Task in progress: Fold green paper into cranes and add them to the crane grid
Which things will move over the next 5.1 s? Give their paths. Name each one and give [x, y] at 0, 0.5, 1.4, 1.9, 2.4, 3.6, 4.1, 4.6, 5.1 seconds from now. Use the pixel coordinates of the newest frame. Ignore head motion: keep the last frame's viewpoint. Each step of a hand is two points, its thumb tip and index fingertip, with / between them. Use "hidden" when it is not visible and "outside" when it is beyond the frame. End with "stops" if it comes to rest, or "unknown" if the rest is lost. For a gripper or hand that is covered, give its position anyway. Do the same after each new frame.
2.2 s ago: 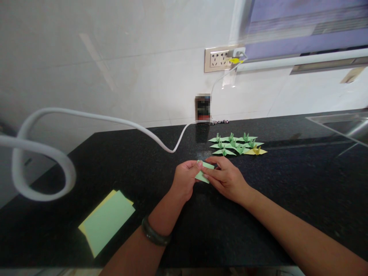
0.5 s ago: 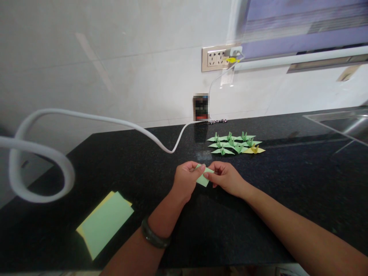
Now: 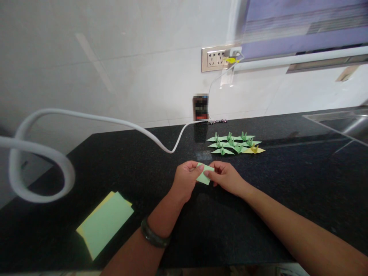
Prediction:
small folded green origami paper: [204, 173] [202, 172] [205, 175] [205, 170] [201, 164] stops
right hand: [206, 173]/[209, 177] [206, 173]/[212, 182] [207, 174]/[212, 181] [210, 168]/[212, 173] [214, 165]/[211, 159] [211, 170]/[207, 174] [210, 169]/[208, 176] stops

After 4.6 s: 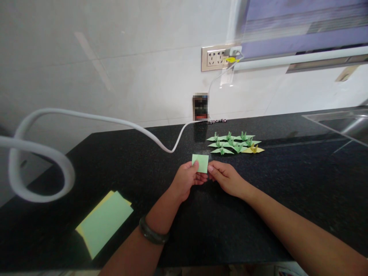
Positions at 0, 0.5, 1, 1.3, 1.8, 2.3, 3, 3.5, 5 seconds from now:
small folded green origami paper: [200, 164] [200, 163] [199, 164] [199, 163] [200, 164] [200, 165] [200, 165] [205, 165] [208, 169]
left hand: [200, 161]/[205, 168] [200, 161]/[205, 168] [199, 161]/[204, 167] [200, 161]/[204, 167] [200, 161]/[203, 168] [201, 162]/[204, 167] [201, 162]/[205, 167] [205, 165]/[210, 171] [214, 181]/[214, 177]
right hand: [210, 169]/[208, 176] [209, 169]/[208, 177] [210, 169]/[208, 157] [210, 169]/[209, 156] [209, 171]/[208, 157] [208, 171]/[208, 160] [208, 178]/[204, 165] [212, 165]/[211, 168] [212, 166]/[212, 166]

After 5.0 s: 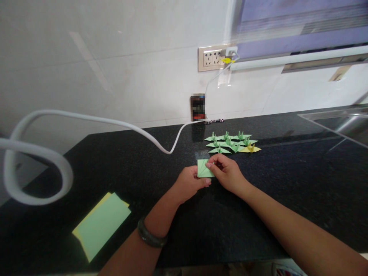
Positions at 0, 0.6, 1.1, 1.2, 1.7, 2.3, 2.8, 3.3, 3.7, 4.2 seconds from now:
left hand: [212, 180]/[212, 177] [211, 178]/[214, 178] [208, 174]/[209, 180] [208, 173]/[209, 179] [209, 173]/[211, 179] [211, 175]/[212, 180] [200, 163]/[204, 171] [199, 166]/[200, 167] [199, 165]/[199, 167] [196, 162]/[197, 162]
right hand: [209, 165]/[210, 166] [210, 165]/[209, 166] [209, 165]/[209, 164] [209, 165]/[210, 158] [207, 168]/[207, 172] [207, 167]/[212, 172] [209, 165]/[206, 165] [210, 172]/[201, 169] [210, 168]/[206, 159] [209, 171]/[204, 162]

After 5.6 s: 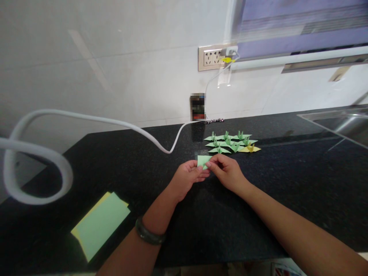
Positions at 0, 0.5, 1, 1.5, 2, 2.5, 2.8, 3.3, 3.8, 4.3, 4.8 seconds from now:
left hand: [204, 167]/[207, 166] [205, 168]/[206, 167] [207, 171]/[207, 166] [204, 167]/[206, 163] [203, 165]/[205, 170] [203, 167]/[205, 169] [203, 168]/[205, 170] [204, 170]/[205, 174] [204, 169]/[201, 169] [197, 160]/[200, 169] [199, 163]/[198, 169]
right hand: [209, 164]/[209, 166] [208, 166]/[208, 169] [207, 167]/[208, 170] [210, 164]/[209, 167] [211, 163]/[211, 166] [212, 165]/[211, 168] [212, 165]/[212, 168] [209, 168]/[208, 152] [203, 174]/[201, 173] [203, 173]/[200, 171] [201, 174]/[200, 174]

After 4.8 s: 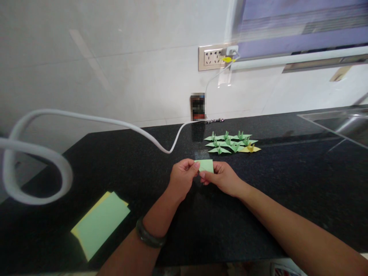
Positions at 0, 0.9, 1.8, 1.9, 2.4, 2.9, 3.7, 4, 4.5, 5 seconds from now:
small folded green origami paper: [205, 166] [203, 168] [201, 172] [201, 173] stops
right hand: [201, 174]/[200, 175] [209, 166]/[203, 160] [208, 175]/[198, 170] [208, 175]/[198, 170] [208, 175]/[198, 171] [208, 177]/[198, 172] [205, 169]/[207, 172] [204, 172]/[207, 175] [203, 172]/[206, 179] [203, 174]/[205, 180]

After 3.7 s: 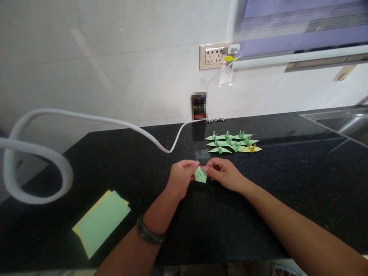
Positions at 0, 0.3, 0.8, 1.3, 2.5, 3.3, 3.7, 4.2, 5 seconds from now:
small folded green origami paper: [200, 175] [200, 176] [199, 173] [200, 175] [199, 170] [202, 171] [202, 171] [200, 168] [203, 165]
right hand: [205, 168]/[206, 172] [203, 172]/[206, 174] [203, 172]/[206, 179] [202, 173]/[205, 180] [205, 170]/[203, 170] [201, 174]/[201, 179] [205, 167]/[203, 176] [204, 170]/[202, 163] [209, 163]/[205, 161]

